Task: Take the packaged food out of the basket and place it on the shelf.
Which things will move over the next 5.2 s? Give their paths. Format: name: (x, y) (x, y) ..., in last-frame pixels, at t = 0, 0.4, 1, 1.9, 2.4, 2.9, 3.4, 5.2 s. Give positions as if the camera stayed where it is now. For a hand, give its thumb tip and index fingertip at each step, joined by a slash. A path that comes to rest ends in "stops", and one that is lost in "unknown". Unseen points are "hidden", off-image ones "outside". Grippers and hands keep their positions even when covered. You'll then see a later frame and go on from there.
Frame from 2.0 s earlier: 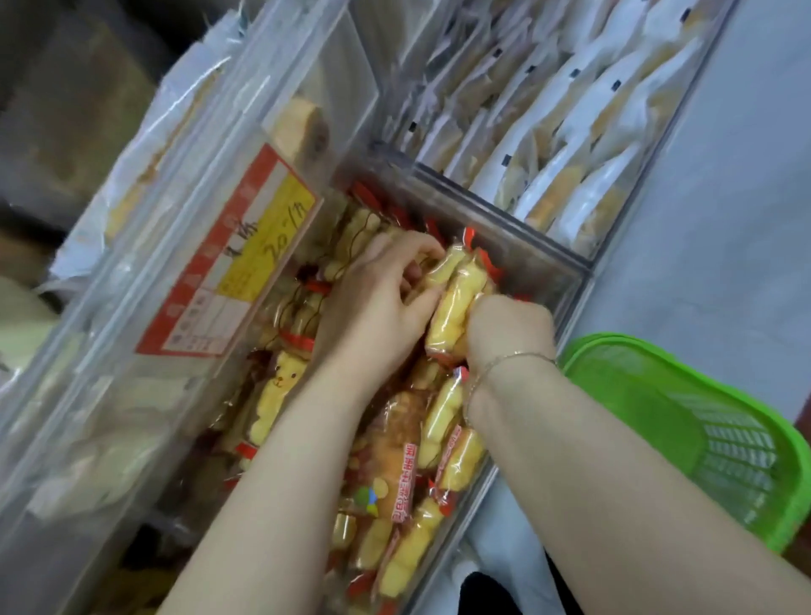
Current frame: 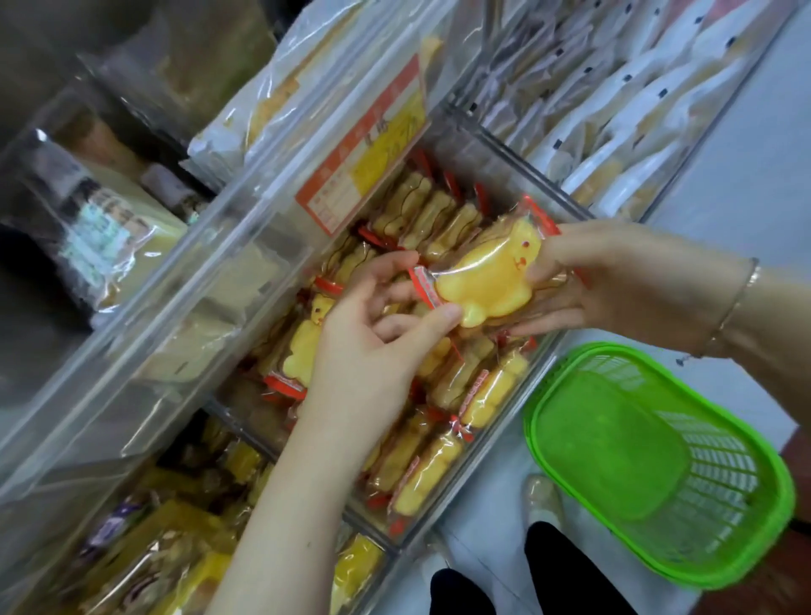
bear-shaped cake in clear wrapper with red ends: (487, 274) (540, 250) (539, 217) (497, 270) (492, 279) (488, 278) (523, 253) (523, 253)
bear-shaped cake in clear wrapper with red ends: (308, 345) (308, 345) (308, 345) (308, 345) (308, 345) (312, 341) (441, 294) hidden
left hand: (465, 308)/(433, 252) (494, 278)/(485, 236) (525, 280)/(505, 256) (479, 253)/(472, 221) (472, 258)/(469, 229) (399, 328)/(359, 272) (472, 283)/(471, 239) (507, 299)/(528, 291)
right hand: (508, 259)/(491, 267) (574, 293)/(561, 246) (574, 254)/(523, 206) (552, 280)/(512, 227) (531, 276)/(493, 260) (529, 273)/(498, 269) (545, 284)/(535, 281) unknown

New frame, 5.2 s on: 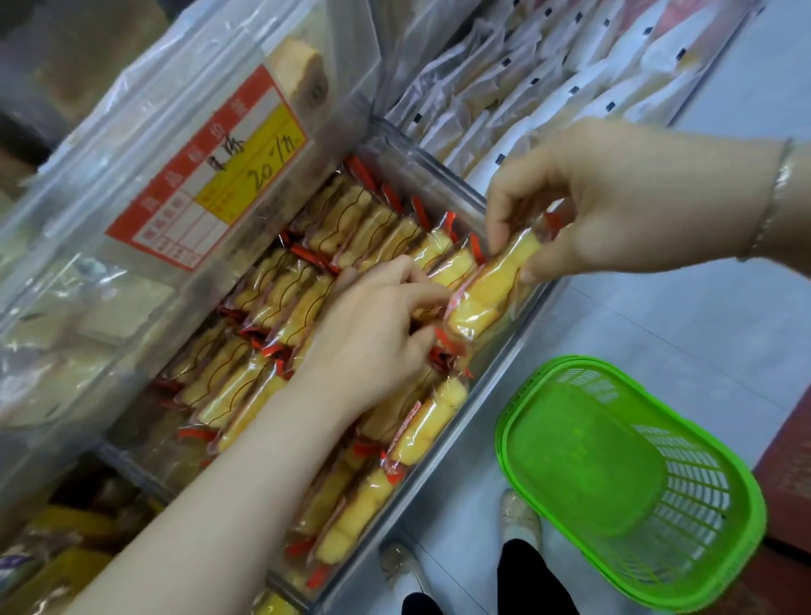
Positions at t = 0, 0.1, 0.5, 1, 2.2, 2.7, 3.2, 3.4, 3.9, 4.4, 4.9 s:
bear-shaped cake in clear wrapper with red ends: hidden (481, 311) (480, 330) (483, 340) stops
left hand: (446, 323)/(465, 315) (441, 317)/(463, 296) (450, 309)/(466, 290) (470, 335)/(433, 263) (462, 305)/(421, 241) (406, 294)/(402, 265) (362, 262)/(362, 258) (342, 244)/(337, 245) (349, 248)/(340, 230) (362, 258)/(342, 217) (418, 338)/(401, 278)

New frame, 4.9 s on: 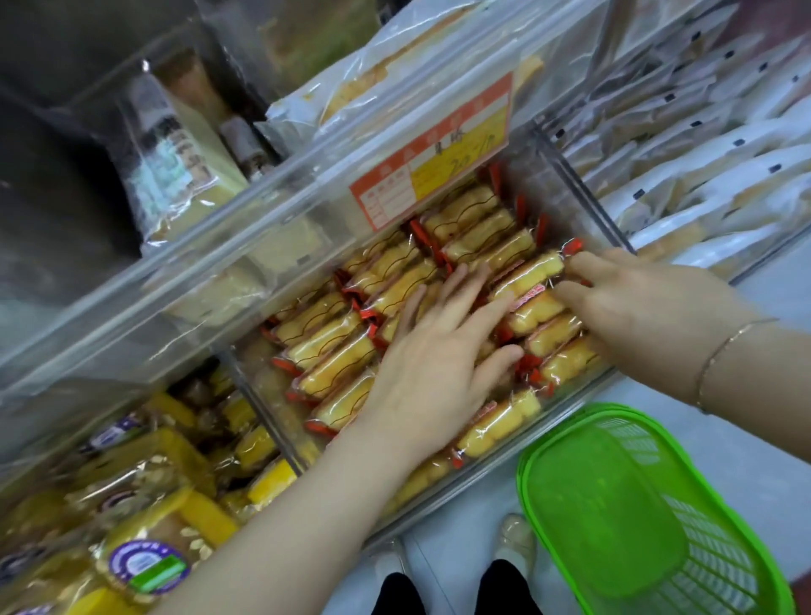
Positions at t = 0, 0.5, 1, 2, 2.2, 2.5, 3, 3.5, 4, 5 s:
left hand: (520, 343)/(515, 282) (456, 393)/(442, 362) (457, 345)/(446, 300) (432, 337)/(460, 294) (415, 321)/(416, 294) (403, 310)/(402, 291) (364, 286)/(351, 237) (379, 285)/(365, 231) (362, 479)/(365, 433) (308, 413)/(315, 406)
right hand: (578, 316)/(541, 298) (541, 370)/(515, 325) (496, 354)/(489, 348) (475, 328)/(467, 336) (468, 293)/(457, 286) (450, 296)/(456, 294) (418, 266)/(410, 247) (398, 263)/(375, 222) (419, 427)/(403, 400) (374, 344)/(356, 333)

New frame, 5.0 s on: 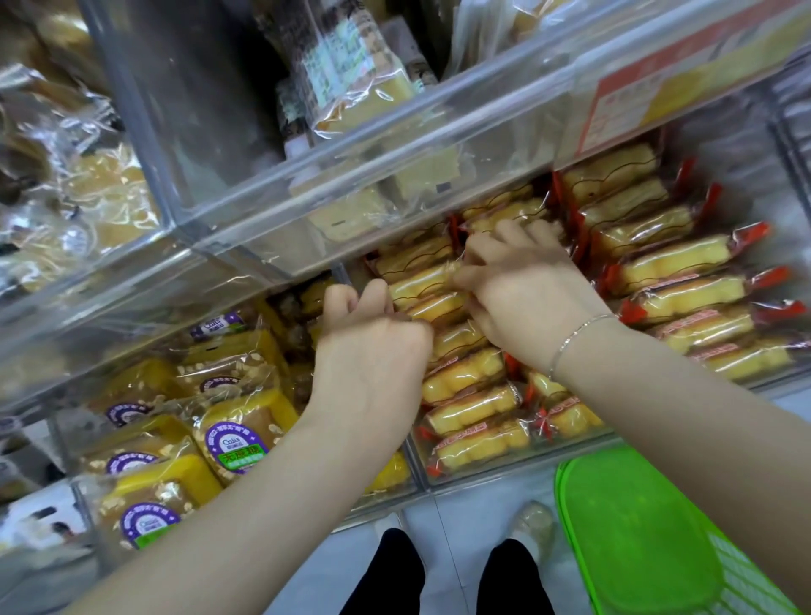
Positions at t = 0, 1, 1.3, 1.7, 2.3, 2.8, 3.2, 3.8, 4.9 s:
left hand: (397, 352)/(404, 347) (419, 319)/(429, 260) (425, 279)/(399, 224) (423, 293)/(407, 236) (421, 279)/(401, 215) (463, 329)/(449, 251) (432, 337)/(441, 266) (457, 404)/(446, 394) (419, 330)/(458, 281)
right hand: (477, 299)/(458, 285) (470, 292)/(457, 266) (452, 278)/(444, 242) (463, 282)/(459, 253) (453, 317)/(444, 277) (488, 359)/(463, 327) (465, 357)/(470, 346) (508, 390)/(496, 375) (506, 420)/(498, 421)

